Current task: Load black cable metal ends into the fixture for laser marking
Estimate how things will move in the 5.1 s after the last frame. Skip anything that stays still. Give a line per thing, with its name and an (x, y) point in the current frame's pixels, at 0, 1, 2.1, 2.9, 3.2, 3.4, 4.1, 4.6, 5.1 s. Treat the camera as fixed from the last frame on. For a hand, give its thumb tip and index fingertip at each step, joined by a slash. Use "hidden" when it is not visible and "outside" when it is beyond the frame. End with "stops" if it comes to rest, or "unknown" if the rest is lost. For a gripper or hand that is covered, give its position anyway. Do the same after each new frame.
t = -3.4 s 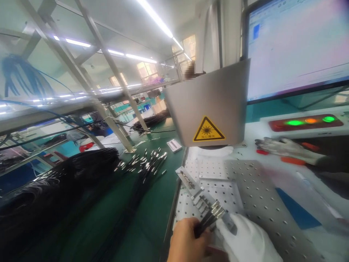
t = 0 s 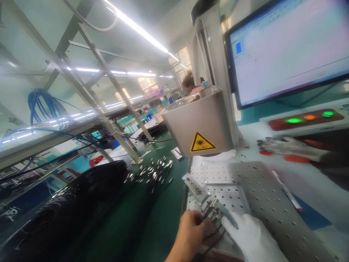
bunch of black cables with metal ends: (209, 221) (204, 215) (209, 217) (213, 220) (205, 218) (206, 219) (209, 217) (209, 220) (202, 218)
left hand: (213, 220)/(203, 229) (203, 215)/(202, 221) (203, 223)/(200, 226) (207, 220)/(205, 227) (202, 210)/(198, 217) (199, 205)/(198, 213) (203, 217)/(202, 219) (204, 218)/(202, 219) (194, 202)/(198, 207)
right hand: (231, 216)/(229, 214) (227, 210)/(225, 212) (226, 212)/(225, 214) (223, 210)/(225, 218) (221, 207)/(222, 212) (222, 208)/(223, 212) (222, 209)/(223, 216) (220, 209)/(220, 214) (219, 203)/(220, 210)

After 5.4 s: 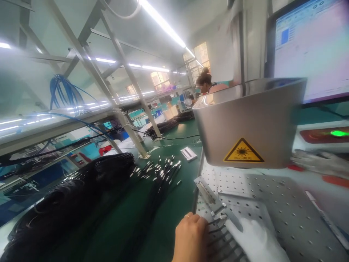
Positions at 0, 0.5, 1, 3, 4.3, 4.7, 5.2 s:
bunch of black cables with metal ends: (217, 236) (219, 235) (222, 239) (224, 239) (228, 248) (224, 242) (227, 248)
left hand: (201, 226)/(207, 233) (203, 228)/(209, 230) (210, 236)/(217, 223) (208, 225)/(207, 226) (225, 247)/(218, 235) (210, 232)/(214, 231) (216, 242)/(220, 244)
right hand: (233, 216)/(236, 228) (243, 229)/(227, 220) (239, 224)/(227, 221) (228, 203)/(230, 212) (223, 205)/(227, 213) (220, 212)/(226, 212) (224, 207)/(228, 211)

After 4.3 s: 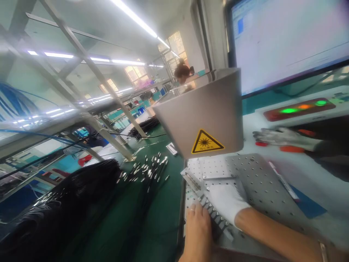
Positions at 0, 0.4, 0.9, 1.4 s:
bunch of black cables with metal ends: (215, 226) (211, 222) (214, 225) (211, 218)
left hand: (212, 225)/(207, 217) (199, 217)/(203, 214) (205, 224)/(209, 224) (202, 222)/(205, 222)

